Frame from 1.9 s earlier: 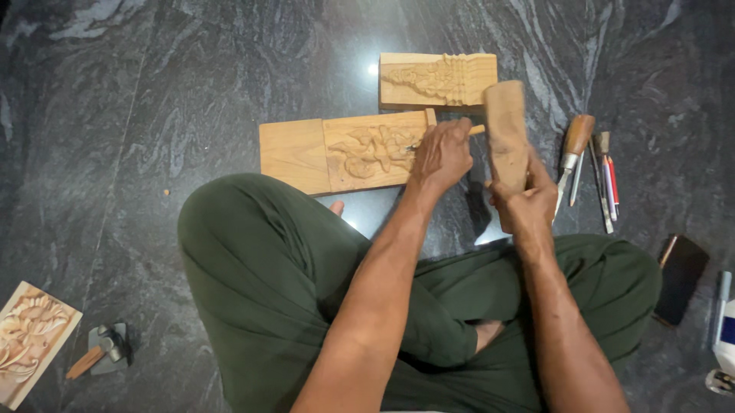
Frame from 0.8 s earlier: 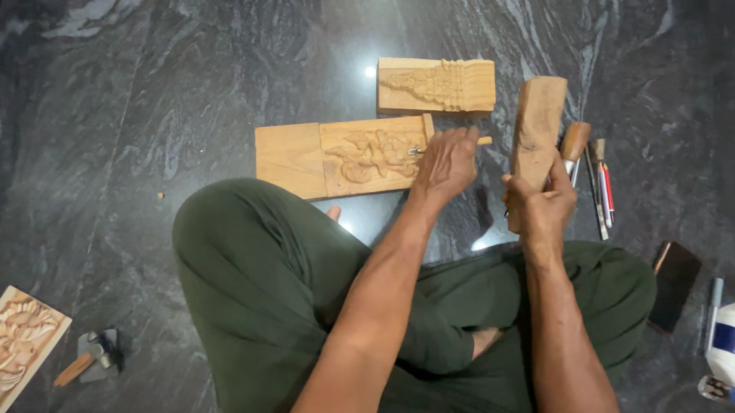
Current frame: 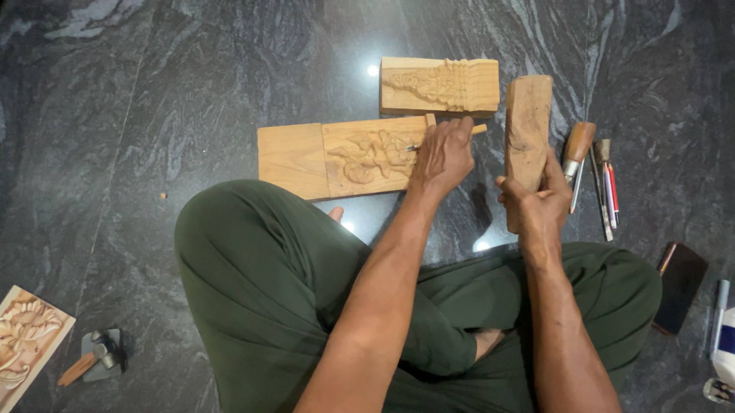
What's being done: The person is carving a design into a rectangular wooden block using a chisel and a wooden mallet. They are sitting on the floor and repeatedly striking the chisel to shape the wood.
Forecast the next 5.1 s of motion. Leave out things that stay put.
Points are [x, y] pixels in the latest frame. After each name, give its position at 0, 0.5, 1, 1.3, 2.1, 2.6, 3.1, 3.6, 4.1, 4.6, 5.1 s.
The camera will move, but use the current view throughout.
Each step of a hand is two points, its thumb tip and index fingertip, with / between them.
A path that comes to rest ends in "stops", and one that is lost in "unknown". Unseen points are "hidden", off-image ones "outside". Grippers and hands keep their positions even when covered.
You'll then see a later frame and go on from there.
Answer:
wooden mallet: [526, 147] [506, 152] [511, 147] [519, 141] [503, 140] [509, 129] [520, 123] [525, 129] [501, 135] [495, 139] [512, 127]
thin wooden-handled chisel: [448, 139] [447, 138] [445, 134] [444, 135] [438, 133] [436, 128] [434, 120] [438, 133] [435, 130] [431, 131] [428, 127]
left hand: [463, 134]/[464, 138] [459, 139]/[465, 135] [461, 128]/[461, 129] [460, 127]/[460, 129] [455, 128]/[458, 123] [450, 120]/[456, 108] [455, 121]/[463, 97] [453, 130]/[459, 111] [450, 127]/[456, 121] [448, 124]/[454, 116] [445, 117]/[449, 109]
right hand: [502, 178]/[530, 139] [491, 180]/[508, 146] [493, 177]/[515, 140] [496, 174]/[518, 138] [492, 171]/[511, 133] [488, 166]/[522, 117] [497, 160]/[537, 111] [502, 165]/[533, 119] [489, 169]/[510, 127] [486, 167]/[502, 132] [491, 165]/[520, 122]

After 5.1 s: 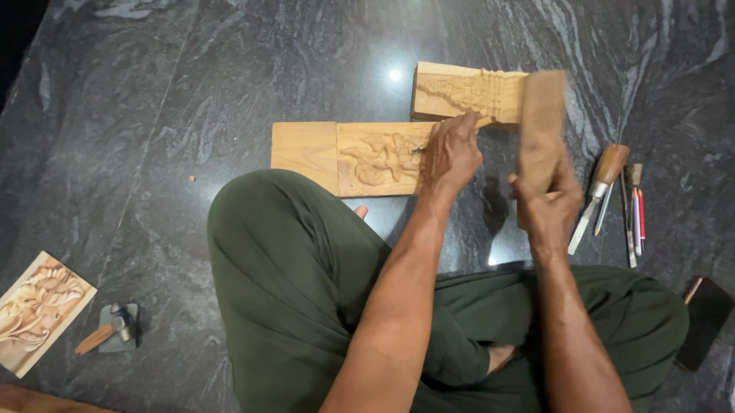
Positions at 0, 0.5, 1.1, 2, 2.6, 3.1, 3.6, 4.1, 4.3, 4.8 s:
wooden mallet: [540, 143] [545, 135] [566, 140] [516, 144] [530, 141] [508, 145] [508, 139] [508, 135] [507, 119] [495, 181]
thin wooden-handled chisel: [454, 135] [448, 132] [461, 134] [451, 135] [451, 135] [446, 134] [439, 131] [435, 127] [504, 147] outside
left hand: [472, 127]/[477, 119] [465, 123]/[470, 117] [480, 133]/[491, 111] [470, 127]/[477, 117] [468, 131]/[475, 123] [459, 132]/[469, 119] [458, 124]/[463, 119] [448, 118]/[456, 112] [528, 160]/[532, 148] outside
right hand: [515, 180]/[549, 139] [514, 175]/[541, 139] [535, 174]/[568, 136] [506, 178]/[539, 132] [503, 177]/[520, 147] [497, 181]/[520, 142] [501, 176]/[538, 128] [491, 176]/[531, 130] [500, 177]/[521, 161] [446, 193]/[490, 140]

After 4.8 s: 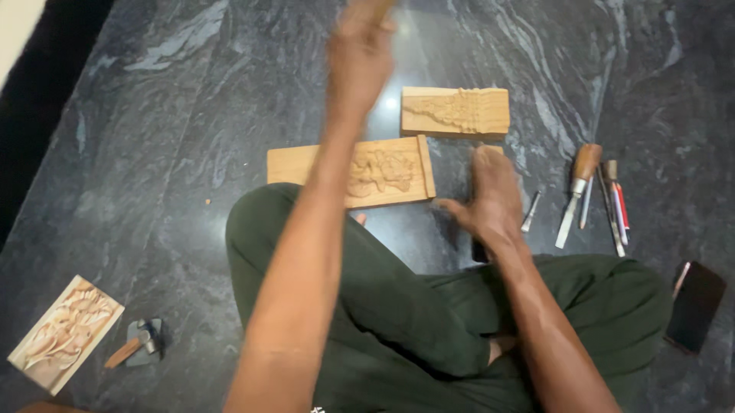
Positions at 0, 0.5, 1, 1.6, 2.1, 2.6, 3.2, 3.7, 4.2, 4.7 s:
wooden mallet: [487, 189] [490, 189] [490, 249] [585, 187] [593, 181] [592, 178] [545, 189] [558, 180] [555, 172] [536, 170]
thin wooden-handled chisel: [377, 16] [352, 53] [509, 170] [487, 183] [487, 179] [487, 179] [484, 176] [482, 170] [481, 169] [476, 166]
long wooden plank with floral carving: [353, 174] [375, 184] [394, 184] stops
left hand: [377, 28]/outside [362, 55]/[361, 31] [521, 175]/[536, 158] [500, 186]/[508, 182] [500, 180]/[508, 171] [500, 182]/[507, 174] [500, 179]/[505, 176] [502, 170]/[503, 169] [499, 168]/[501, 166] [495, 163]/[496, 161]
right hand: [442, 204]/[477, 151] [422, 223]/[427, 150] [482, 239]/[519, 212] [553, 220]/[554, 213] [558, 209]/[562, 205] [555, 206]/[562, 201] [529, 224]/[545, 195] [531, 214]/[546, 190] [532, 209]/[545, 180] [529, 210]/[548, 175]

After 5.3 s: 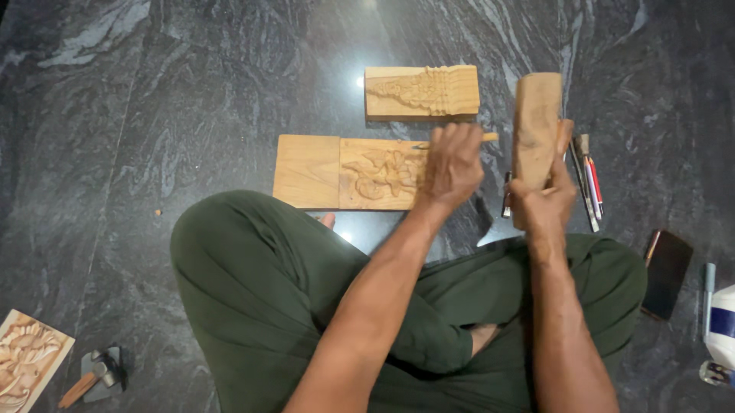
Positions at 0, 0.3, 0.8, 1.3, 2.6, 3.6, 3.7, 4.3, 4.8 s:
wooden mallet: [535, 142] [536, 145] [531, 146] [537, 142] [528, 144] [525, 141] [524, 142] [501, 145] [507, 139]
thin wooden-handled chisel: [456, 141] [454, 152] [451, 152] [453, 146] [446, 151] [444, 144] [440, 146] stops
left hand: [468, 147]/[475, 144] [473, 154]/[477, 150] [468, 152]/[471, 148] [473, 143]/[475, 141] [464, 148]/[466, 147] [459, 141]/[464, 130] [459, 142]/[462, 135] [456, 139]/[458, 139] [451, 142]/[456, 137]
right hand: [512, 182]/[532, 148] [517, 185]/[536, 148] [512, 185]/[530, 147] [517, 183]/[533, 147] [509, 188]/[522, 153] [508, 181]/[530, 136] [510, 184]/[529, 137] [497, 185]/[517, 139] [494, 177]/[511, 135]

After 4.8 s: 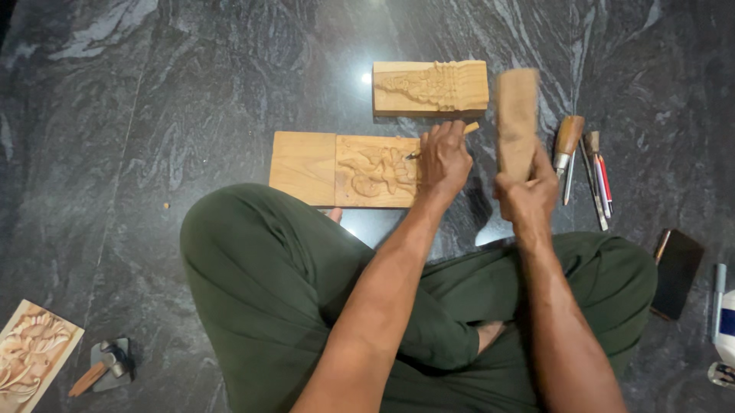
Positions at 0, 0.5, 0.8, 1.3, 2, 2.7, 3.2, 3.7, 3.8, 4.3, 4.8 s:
wooden mallet: [516, 135] [512, 134] [495, 136] [540, 130] [516, 126] [521, 121] [510, 122] [502, 126] [502, 125] [499, 124] [430, 95]
thin wooden-handled chisel: [443, 141] [440, 142] [432, 137] [438, 144] [433, 137] [438, 109] [379, 109] [385, 117] [385, 116] [391, 119] [394, 123]
left hand: [458, 138]/[463, 133] [455, 139]/[459, 134] [448, 128]/[452, 120] [456, 142]/[459, 137] [449, 131]/[453, 129] [446, 109]/[446, 88] [387, 98]/[390, 92] [390, 111]/[394, 105] [390, 109]/[394, 104] [399, 113]/[400, 108] [402, 128]/[397, 121]
right hand: [502, 174]/[519, 132] [498, 178]/[511, 137] [495, 179]/[518, 134] [519, 172]/[538, 132] [504, 176]/[523, 129] [508, 169]/[533, 118] [498, 173]/[524, 118] [492, 177]/[519, 121] [493, 177]/[519, 121] [493, 171]/[524, 118] [467, 137]/[460, 68]

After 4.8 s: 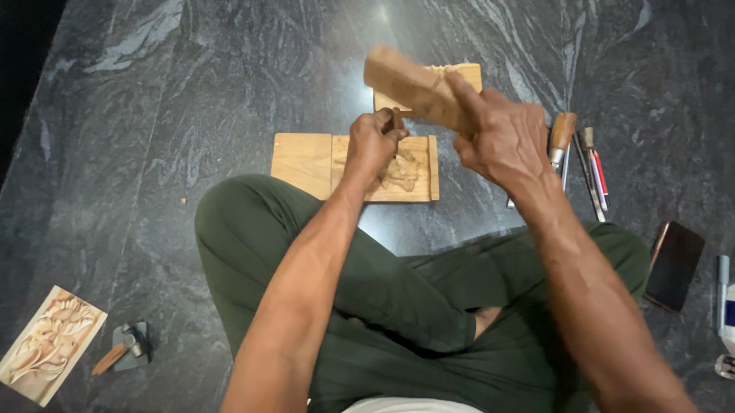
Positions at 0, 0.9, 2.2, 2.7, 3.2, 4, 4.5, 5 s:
wooden mallet: [427, 96] [505, 114] [473, 108] [498, 106] [469, 94] [501, 101] [488, 101] [439, 118]
left hand: [403, 131]/[399, 125] [385, 119]/[389, 111] [398, 123]/[398, 119] [397, 122]/[389, 118] [399, 135]/[394, 134] [395, 126]/[391, 126] [402, 132]/[400, 127] [401, 136]/[404, 132]
right hand: [463, 135]/[454, 70] [500, 168]/[531, 118] [479, 162]/[504, 104] [497, 161]/[529, 105] [475, 152]/[506, 88] [498, 154]/[535, 99] [488, 156]/[527, 98] [468, 167]/[482, 109]

